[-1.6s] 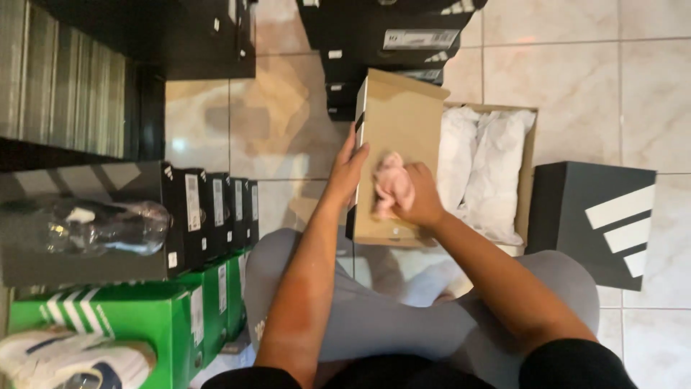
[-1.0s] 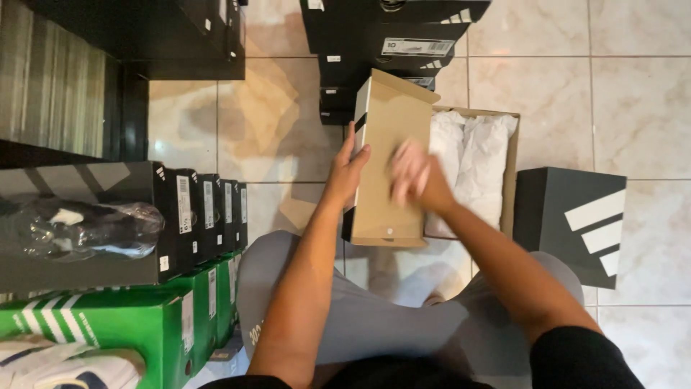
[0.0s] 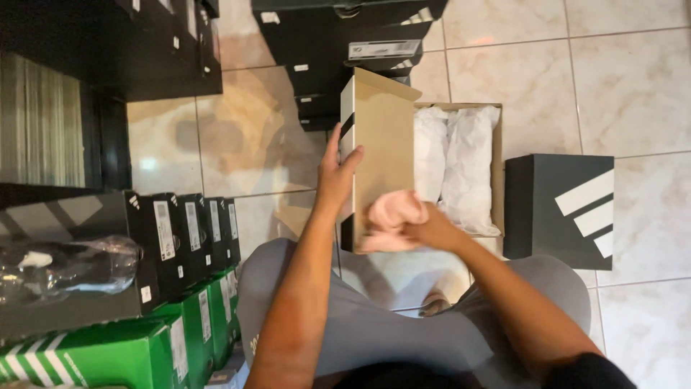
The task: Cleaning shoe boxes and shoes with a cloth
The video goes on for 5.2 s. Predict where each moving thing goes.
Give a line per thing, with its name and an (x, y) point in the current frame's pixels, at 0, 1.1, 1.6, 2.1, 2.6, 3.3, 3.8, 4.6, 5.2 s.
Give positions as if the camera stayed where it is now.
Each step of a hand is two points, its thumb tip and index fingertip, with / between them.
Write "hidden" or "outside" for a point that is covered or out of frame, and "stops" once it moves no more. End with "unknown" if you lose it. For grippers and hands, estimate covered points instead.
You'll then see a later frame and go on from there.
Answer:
pink cloth: (393, 219) (512, 259) (504, 245) (521, 323) outside outside outside outside (167, 112)
black Adidas shoe box: (419, 168) (454, 182) (456, 190) (443, 248) hidden outside outside outside outside
left hand: (363, 148)/(339, 121) (429, 152)/(410, 123) (408, 163)/(381, 161) (377, 222)/(340, 210) outside outside outside outside outside
right hand: (394, 202)/(403, 217) (498, 217)/(498, 237) (532, 186)/(490, 196) (516, 255)/(525, 276) outside/(591, 329) outside outside outside (184, 52)/(190, 74)

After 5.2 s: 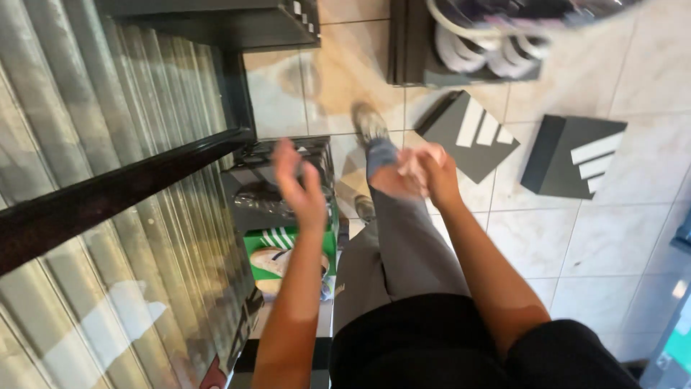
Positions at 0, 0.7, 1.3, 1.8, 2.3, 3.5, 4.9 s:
pink cloth: (406, 175) (503, 154) (473, 150) (469, 110) (472, 138) (472, 135) (476, 170)
black Adidas shoe box: (470, 135) (470, 135) (477, 137) (475, 141) (479, 143) (469, 139) (491, 133)
left hand: (306, 163)/(287, 152) (437, 156)/(435, 144) (447, 113)/(444, 105) (452, 113)/(449, 102) (453, 114)/(450, 104) (439, 112)/(439, 106) (465, 142)/(456, 126)
right hand: (415, 152)/(410, 154) (490, 169)/(511, 153) (451, 150)/(458, 133) (470, 99)/(469, 99) (447, 142)/(453, 127) (444, 143)/(451, 125) (485, 163)/(488, 173)

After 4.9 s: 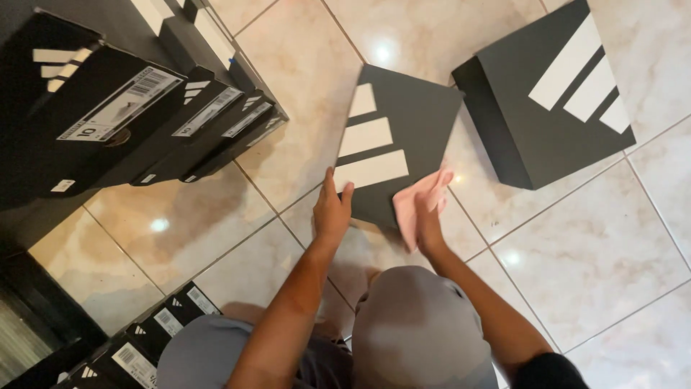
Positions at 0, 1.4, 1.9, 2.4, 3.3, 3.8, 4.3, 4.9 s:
pink cloth: (419, 205) (468, 181) (471, 156) (446, 220) (336, 163) (330, 165) (336, 145) (541, 314)
black Adidas shoe box: (393, 146) (397, 158) (411, 154) (414, 168) (366, 151) (356, 158) (357, 158) (415, 154)
left hand: (352, 187)/(329, 171) (343, 202)/(328, 194) (352, 173)/(337, 146) (375, 214)/(351, 203) (300, 155)/(269, 119) (291, 166)/(267, 130) (291, 166)/(265, 129) (399, 123)/(384, 75)
right hand: (421, 189)/(442, 197) (493, 168)/(492, 170) (482, 164)/(487, 136) (478, 202)/(463, 196) (310, 221)/(311, 212) (303, 223)/(293, 199) (313, 197)/(307, 184) (453, 301)/(445, 283)

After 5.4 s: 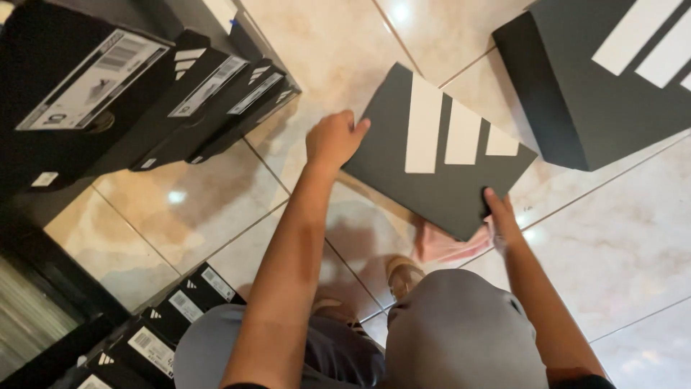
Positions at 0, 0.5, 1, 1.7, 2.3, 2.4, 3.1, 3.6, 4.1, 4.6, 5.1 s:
pink cloth: (453, 242) (502, 271) outside hidden hidden hidden hidden hidden hidden hidden hidden
black Adidas shoe box: (437, 151) (420, 177) outside hidden hidden hidden hidden hidden hidden hidden hidden
left hand: (369, 124)/(354, 122) (338, 205)/(322, 164) outside outside unknown
right hand: (478, 182)/(489, 174) (472, 238)/(490, 206) outside unknown

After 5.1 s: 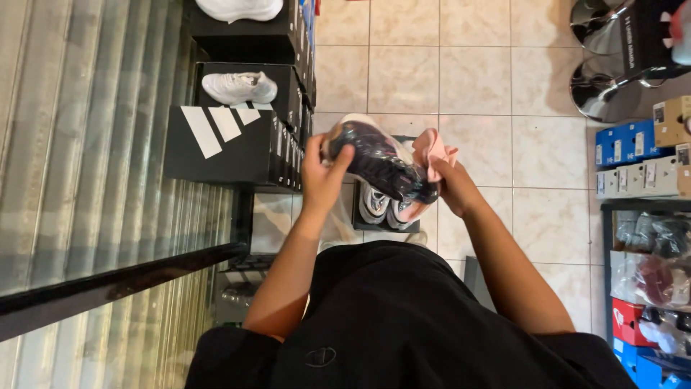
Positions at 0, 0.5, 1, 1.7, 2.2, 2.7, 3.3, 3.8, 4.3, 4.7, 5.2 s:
pink cloth: (432, 157) (416, 213) (425, 139) (455, 108) (470, 132) (476, 142) (507, 113) (468, 138) (430, 183) (549, 44) (555, 47)
plastic-wrapped dark sneaker: (380, 160) (389, 151) (379, 152) (402, 150) (409, 186) (422, 148) (407, 154) (397, 143) (443, 112) (462, 151) (579, 111)
left hand: (354, 147)/(336, 137) (371, 135)/(358, 101) (350, 155)/(370, 146) (403, 177)/(388, 138) (378, 144)/(408, 151) (386, 175)/(378, 125) (338, 212)/(343, 180) (319, 190)/(340, 168) (397, 206)/(382, 172) (412, 203)/(406, 164) (505, 189)/(493, 126)
right hand: (427, 159)/(423, 157) (418, 173)/(398, 172) (407, 144)/(407, 127) (403, 175)/(397, 130) (471, 135)/(431, 106) (489, 132)/(472, 147) (523, 0)/outside (425, 216)/(426, 206) (415, 258)/(396, 231) (541, 67)/(541, 49) (503, 124)/(489, 93)

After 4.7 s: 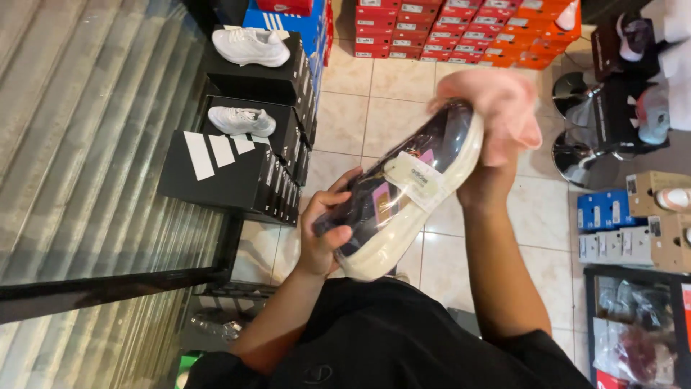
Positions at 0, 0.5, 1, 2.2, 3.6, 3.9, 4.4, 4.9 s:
pink cloth: (499, 110) (498, 113) (382, 201) (275, 181) (278, 164) (381, 185) (427, 243) (437, 264)
plastic-wrapped dark sneaker: (399, 189) (517, 169) (288, 194) (206, 161) (208, 166) stops
left hand: (355, 231)/(356, 197) (435, 226)/(428, 171) (276, 215)/(276, 182) (168, 163)/(178, 168) (198, 166)/(186, 157) (298, 188)/(300, 180) (376, 244)/(372, 236) (401, 249)/(389, 226)
right hand: (492, 129)/(493, 114) (456, 173)/(445, 146) (386, 216)/(377, 221) (267, 166)/(272, 171) (269, 152)/(274, 154) (372, 177)/(380, 174) (422, 230)/(424, 232) (428, 253)/(428, 259)

